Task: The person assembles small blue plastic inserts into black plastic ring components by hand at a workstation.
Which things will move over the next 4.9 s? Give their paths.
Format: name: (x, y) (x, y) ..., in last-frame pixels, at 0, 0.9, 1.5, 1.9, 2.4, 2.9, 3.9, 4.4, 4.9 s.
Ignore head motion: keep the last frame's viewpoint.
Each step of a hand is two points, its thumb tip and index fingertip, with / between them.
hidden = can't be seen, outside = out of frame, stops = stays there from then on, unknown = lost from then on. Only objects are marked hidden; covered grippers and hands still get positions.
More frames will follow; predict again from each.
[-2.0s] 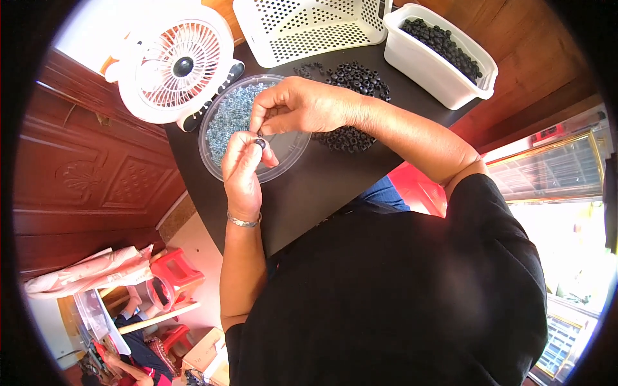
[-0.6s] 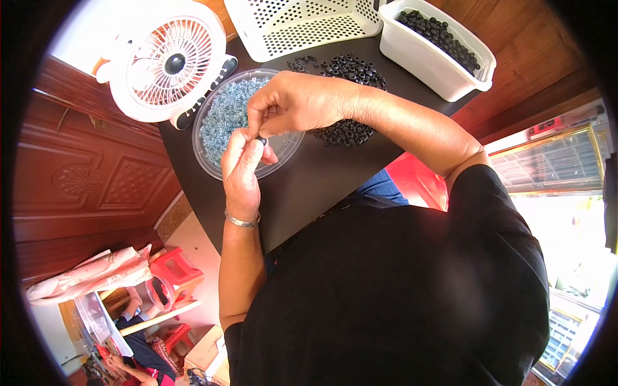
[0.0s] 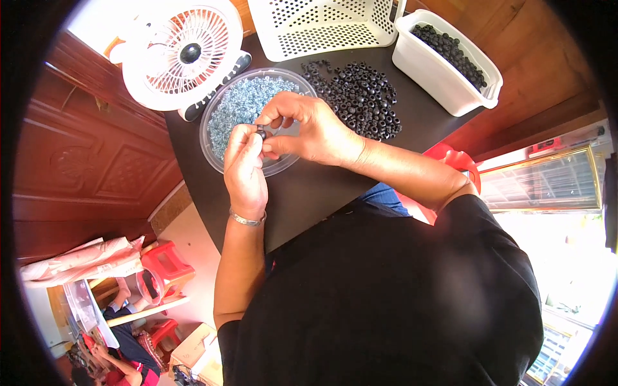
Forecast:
black plastic ring: (262, 134) (274, 141) (422, 32) (418, 47) (389, 60) (401, 58) hidden hidden hidden
left hand: (251, 133)/(261, 133) (263, 139)/(271, 136) (263, 141)/(272, 139) (259, 141)/(266, 141) (251, 141)/(259, 141) (250, 143)/(259, 142) (251, 127)/(267, 128) (248, 133)/(259, 131) (257, 128)/(269, 122)
right hand: (268, 148)/(263, 130) (282, 148)/(277, 132) (430, 30)/(440, 22) (417, 57)/(433, 44) (384, 74)/(391, 57) (394, 71)/(405, 58) (352, 72)/(347, 66) (346, 78)/(339, 75) (276, 129)/(270, 113)

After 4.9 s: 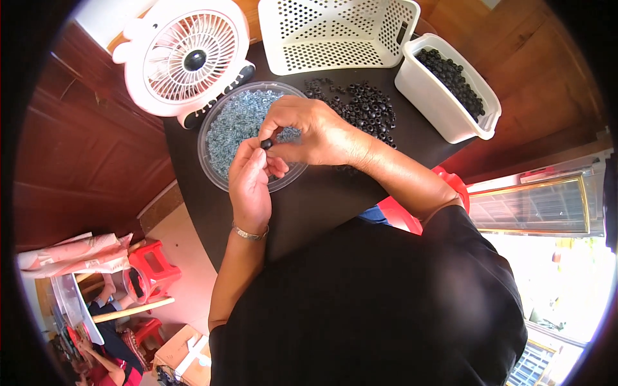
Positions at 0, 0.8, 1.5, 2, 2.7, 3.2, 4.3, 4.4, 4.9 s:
black plastic ring: (267, 144) (250, 145) (225, 144) (240, 144) (236, 145) (247, 146) (257, 148) (266, 148) (221, 145)
small black plastic cap: hidden (276, 177) (276, 177) (276, 177) (276, 177) (276, 177) (276, 177) (276, 177) (273, 163)
left hand: (257, 148)/(270, 142) (237, 144)/(252, 139) (217, 147)/(229, 142) (231, 147)/(243, 145) (227, 146)/(239, 147) (238, 149)/(251, 146) (256, 148)/(264, 146) (260, 148)/(266, 146) (213, 147)/(224, 143)
right hand: (277, 151)/(272, 135) (259, 149)/(252, 137) (289, 164)/(290, 155) (281, 137)/(276, 132) (289, 163)/(288, 156) (260, 139)/(256, 137) (263, 142)/(260, 140) (266, 141)/(263, 137) (278, 176)/(270, 181)

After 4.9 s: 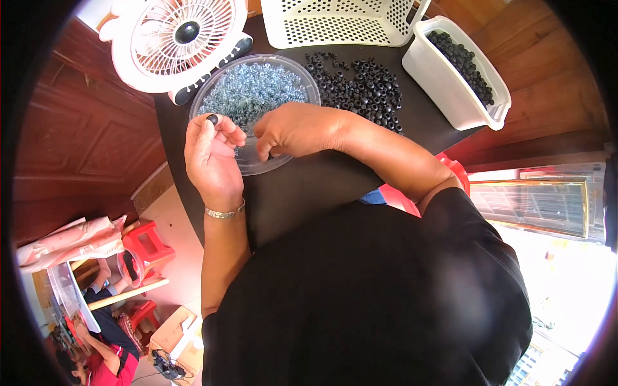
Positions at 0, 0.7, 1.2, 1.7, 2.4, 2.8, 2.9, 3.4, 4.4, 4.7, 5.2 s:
black plastic ring: (212, 120) (249, 125) (249, 125) (263, 126) (264, 127) (248, 123) (250, 123) (254, 122) (321, 51) (342, 34) hidden
small black plastic cap: (269, 141) (265, 117) (262, 114) (270, 114) (264, 121) (247, 117) (250, 117) (252, 117) hidden hidden hidden
left hand: (204, 123)/(217, 118) (238, 126)/(252, 122) (241, 126)/(253, 123) (255, 127)/(265, 127) (258, 126)/(264, 127) (241, 124)/(251, 123) (240, 125)/(252, 123) (239, 128)/(260, 117) (233, 123)/(252, 117) (246, 127)/(263, 117) (247, 127)/(264, 124)
right hand: (275, 154)/(266, 159) (270, 125)/(264, 122) (268, 119)/(260, 116) (270, 111)/(262, 114) (266, 122)/(261, 120) (256, 135)/(255, 117) (258, 135)/(256, 115) (263, 129)/(259, 112) (257, 143)/(261, 129) (356, 39)/(364, 24) (408, 77)/(405, 70)

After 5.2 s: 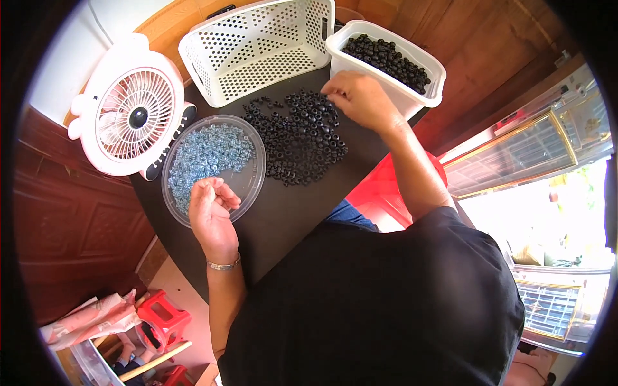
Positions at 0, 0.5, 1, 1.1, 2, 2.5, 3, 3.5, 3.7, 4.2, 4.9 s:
black plastic ring: hidden hidden (233, 175) (229, 182) (173, 190) (175, 194) (194, 186) hidden hidden hidden (195, 188)
left hand: (206, 188)/(219, 182) (210, 187)/(224, 182) (221, 183)/(236, 173) (220, 183)/(236, 173) (167, 193)/(180, 185) (167, 196)/(181, 195) (189, 190)/(200, 181) (201, 186)/(211, 177) (197, 187)/(208, 179) (185, 191)/(199, 177) (189, 192)/(200, 187)
right hand: (334, 94)/(329, 88) (320, 110)/(317, 105) (242, 179)/(236, 163) (236, 186)/(231, 171) (219, 165)/(214, 162) (227, 180)/(226, 176) (218, 170)/(214, 169) (200, 182)/(200, 183) (199, 184)/(202, 186) (203, 201)/(198, 186) (275, 103)/(268, 101)

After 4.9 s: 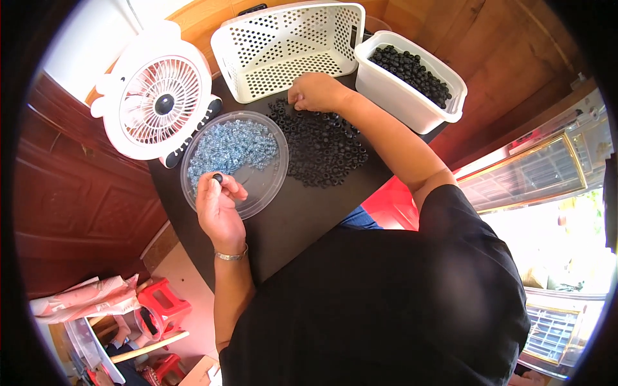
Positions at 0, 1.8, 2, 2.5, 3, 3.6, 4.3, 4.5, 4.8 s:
black plastic ring: (217, 179) (246, 178) (242, 176) (294, 110) (355, 48) hidden hidden hidden hidden
left hand: (211, 181)/(223, 177) (240, 179)/(252, 177) (234, 177)/(247, 175) (232, 180)/(247, 178) (241, 178)/(254, 175) (243, 176)/(254, 178) (241, 177)/(253, 177) (244, 176)/(254, 178) (246, 177)/(259, 176)
right hand: (301, 105)/(294, 102) (251, 175)/(247, 169) (252, 186)/(244, 168) (254, 186)/(247, 176) (355, 60)/(361, 47) (373, 120)/(371, 116) (348, 109)/(348, 102) (347, 111)/(345, 104) (298, 142)/(284, 129)

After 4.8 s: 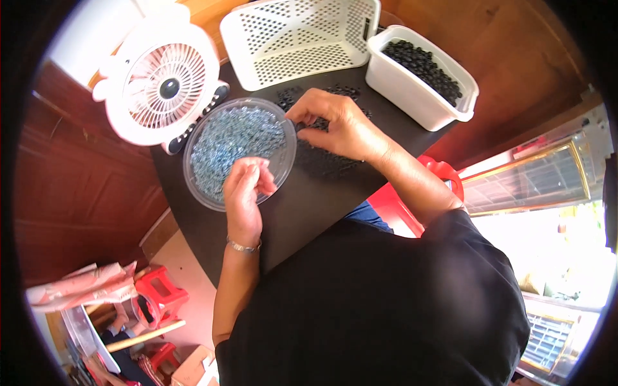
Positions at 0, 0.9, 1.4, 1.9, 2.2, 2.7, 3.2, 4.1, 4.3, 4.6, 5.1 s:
black plastic ring: (296, 127) (243, 162) (202, 163) (189, 168) (193, 167) (210, 161) (231, 161) (227, 166) (227, 167) (230, 166) (233, 166)
left hand: (251, 166)/(265, 164) (234, 162)/(244, 158) (197, 167)/(206, 162) (183, 171)/(194, 169) (185, 171)/(197, 168) (202, 166)/(213, 163) (223, 163)/(236, 162) (220, 168)/(231, 167) stops
right hand: (307, 132)/(294, 117) (252, 166)/(242, 156) (242, 141)/(239, 134) (247, 170)/(245, 166) (249, 170)/(246, 168) (239, 146)/(231, 144) (236, 150)/(231, 154) (321, 71)/(321, 68) (366, 94)/(367, 91) (368, 111)/(368, 109) (356, 104)/(350, 101)

